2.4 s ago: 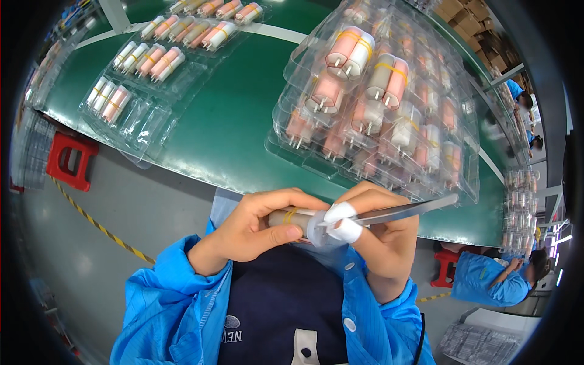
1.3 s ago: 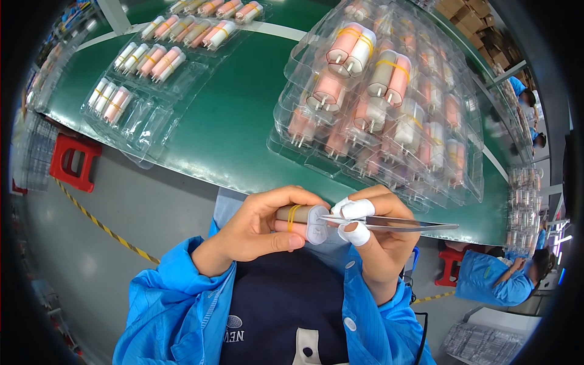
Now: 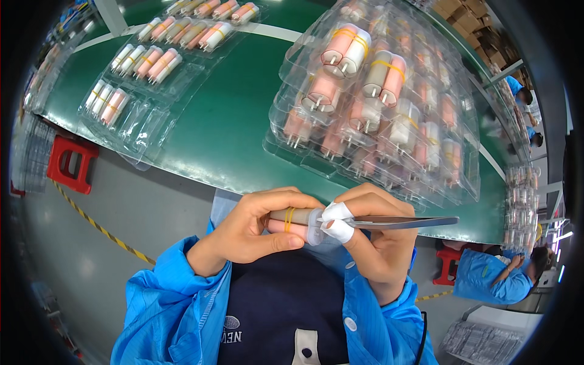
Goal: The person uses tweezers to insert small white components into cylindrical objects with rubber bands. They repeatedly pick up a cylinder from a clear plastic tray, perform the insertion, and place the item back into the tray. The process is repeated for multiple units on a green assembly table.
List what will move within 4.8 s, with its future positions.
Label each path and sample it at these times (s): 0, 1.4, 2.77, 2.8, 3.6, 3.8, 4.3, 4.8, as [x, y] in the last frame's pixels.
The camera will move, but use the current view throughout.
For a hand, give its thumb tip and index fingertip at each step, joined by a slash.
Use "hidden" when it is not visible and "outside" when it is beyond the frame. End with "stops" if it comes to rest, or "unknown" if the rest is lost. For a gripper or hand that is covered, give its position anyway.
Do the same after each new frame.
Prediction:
left hand: [307, 245]/[321, 209] [294, 230]/[313, 206] [296, 215]/[320, 203] [295, 215]/[319, 202] [287, 186]/[310, 215] [288, 182]/[309, 218] [290, 181]/[309, 213] [289, 181]/[307, 211]
right hand: [334, 223]/[333, 216] [327, 237]/[334, 217] [337, 225]/[341, 207] [337, 225]/[340, 207] [333, 237]/[342, 215] [331, 236]/[340, 213] [330, 235]/[339, 212] [333, 232]/[340, 212]

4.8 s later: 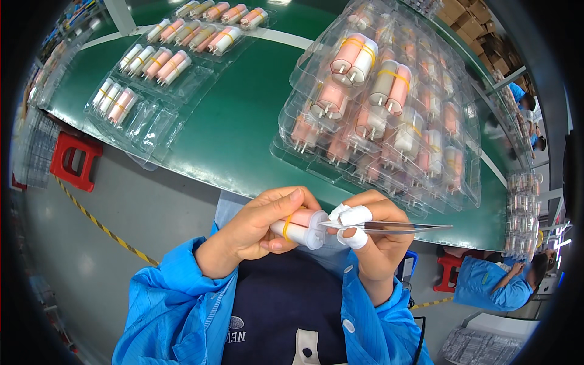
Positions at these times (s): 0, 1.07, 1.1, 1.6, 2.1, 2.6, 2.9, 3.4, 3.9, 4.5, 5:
rubber-banded bundle of pink, white and grey cylinders: [299, 226] [299, 224] [299, 224] [301, 208] [303, 209] [298, 211] [305, 217] [310, 225] [310, 226] [307, 225] [309, 207]
metal tweezers: [387, 227] [389, 223] [389, 222] [393, 216] [394, 213] [388, 217] [396, 221] [394, 232] [394, 234] [395, 235] [386, 232]
left hand: [295, 185]/[313, 215] [299, 191]/[307, 213] [299, 190]/[308, 214] [280, 169]/[312, 200] [306, 222]/[313, 190] [314, 235]/[309, 190] [310, 232]/[311, 195] [297, 220]/[323, 205] [298, 219]/[324, 207] [303, 223]/[321, 206] [315, 233]/[298, 198]
right hand: [338, 235]/[345, 215] [337, 222]/[334, 213] [338, 222]/[334, 213] [357, 223]/[364, 206] [362, 219]/[374, 198] [347, 226]/[358, 201] [361, 230]/[374, 206] [349, 234]/[361, 214] [348, 236]/[359, 217] [342, 232]/[346, 218] [353, 235]/[360, 214]

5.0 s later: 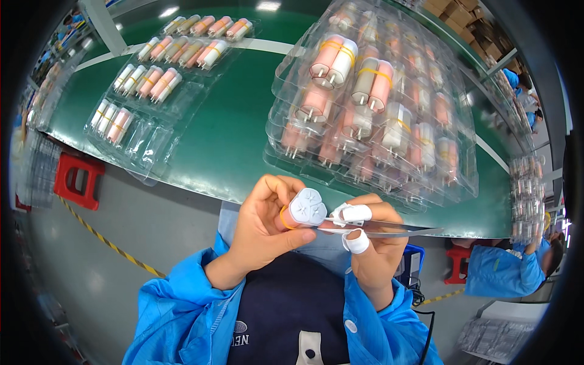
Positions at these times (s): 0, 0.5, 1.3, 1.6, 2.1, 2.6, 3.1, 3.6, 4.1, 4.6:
rubber-banded bundle of pink, white and grey cylinders: [302, 211] [308, 220] [309, 227] [309, 227] [308, 226] [303, 223] [306, 227] [307, 227] [305, 222] [305, 222]
metal tweezers: [380, 229] [385, 226] [380, 248] [376, 256] [378, 249] [385, 241] [376, 252] [377, 247] [376, 252] [377, 256]
left hand: [310, 235]/[291, 203] [317, 246]/[319, 202] [314, 238]/[313, 205] unknown
right hand: [347, 235]/[352, 213] [351, 231]/[359, 212] [327, 240]/[341, 223] [322, 246]/[336, 230] [326, 240]/[340, 226] [340, 233]/[352, 219] [325, 244]/[337, 230] [333, 238]/[346, 226] [327, 243]/[342, 228] [324, 245]/[341, 229]

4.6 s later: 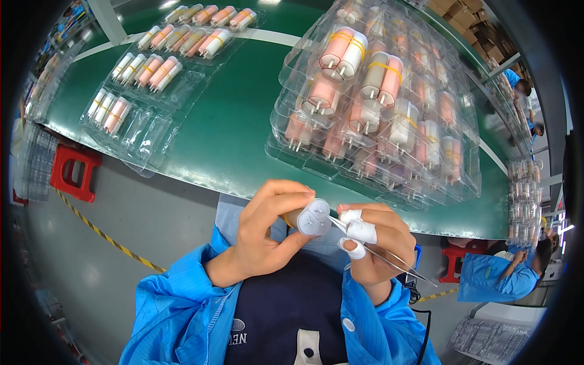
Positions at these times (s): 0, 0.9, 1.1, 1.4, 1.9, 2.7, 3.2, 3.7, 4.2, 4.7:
rubber-banded bundle of pink, white and grey cylinders: [308, 217] [312, 237] [313, 246] [309, 243] [312, 237] [310, 237] [310, 244] [308, 232] stops
metal tweezers: [382, 254] [390, 255] [392, 266] [392, 282] [387, 263] [389, 251] [391, 267] [390, 250] stops
left hand: [310, 232]/[310, 198] [318, 244]/[311, 218] [320, 251]/[310, 228] [319, 252]/[307, 228] [319, 246]/[312, 217] [318, 246]/[311, 219] [320, 250]/[309, 225] [319, 240]/[307, 212] [318, 238]/[308, 213] [316, 240]/[312, 209]
right hand: [329, 242]/[347, 225] [351, 247]/[361, 234] [348, 261]/[362, 244] [345, 276]/[364, 259] [332, 255]/[349, 241] [340, 248]/[351, 230] [346, 264]/[355, 242] [346, 248]/[351, 234] [337, 250]/[347, 239] [339, 253]/[353, 238]

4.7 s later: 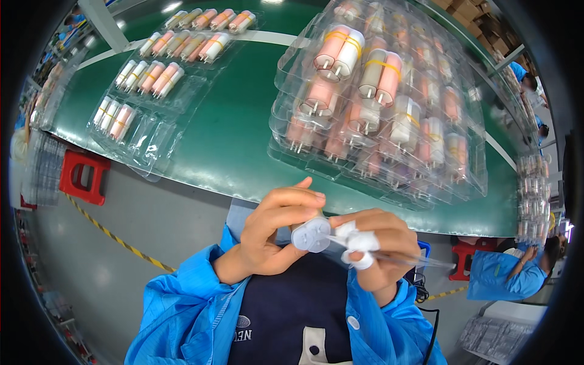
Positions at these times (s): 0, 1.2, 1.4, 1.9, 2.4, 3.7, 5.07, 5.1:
rubber-banded bundle of pink, white and grey cylinders: [310, 234] [310, 221] [310, 220] [308, 216] [307, 212] [311, 216] [305, 214] [305, 214]
metal tweezers: [390, 255] [388, 227] [387, 226] [384, 224] [382, 220] [387, 224] [392, 224] [392, 224]
left hand: [318, 241]/[312, 211] [316, 237]/[316, 197] [316, 236]/[316, 197] unknown
right hand: [338, 255]/[352, 240] [346, 222]/[350, 207] [345, 221]/[350, 205] [344, 218]/[348, 203] [342, 216]/[345, 203] [349, 217]/[350, 202] [345, 218]/[348, 201] [344, 218]/[348, 201]

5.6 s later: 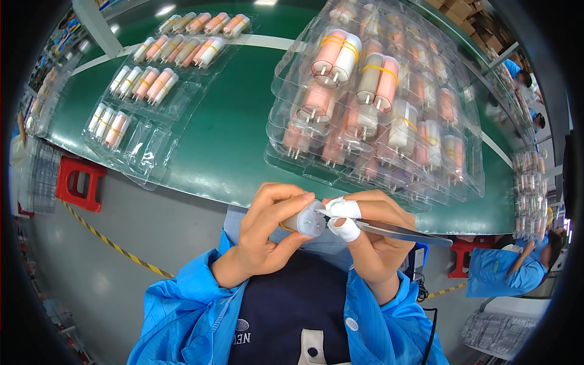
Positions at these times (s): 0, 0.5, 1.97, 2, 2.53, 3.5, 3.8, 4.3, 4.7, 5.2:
rubber-banded bundle of pink, white and grey cylinders: [305, 219] [305, 223] [322, 215] [322, 215] [325, 218] [322, 217] stops
metal tweezers: [385, 230] [388, 229] [391, 234] [391, 234] [393, 233] [393, 229] [395, 223] [395, 229] [394, 228] [397, 211]
left hand: [312, 234]/[308, 197] [313, 236]/[313, 202] [324, 231]/[324, 194] [324, 230]/[325, 194] [329, 236]/[334, 198] [324, 235]/[331, 197] [315, 227]/[327, 195] [324, 236]/[330, 195] [322, 233]/[328, 193] [319, 233]/[329, 198]
right hand: [334, 222]/[339, 206] [335, 224]/[336, 211] [350, 227]/[358, 210] [350, 227]/[357, 211] [354, 228]/[360, 211] [349, 222]/[352, 210] [344, 220]/[343, 207] [351, 223]/[354, 206] [347, 220]/[350, 206] [347, 220]/[345, 205]

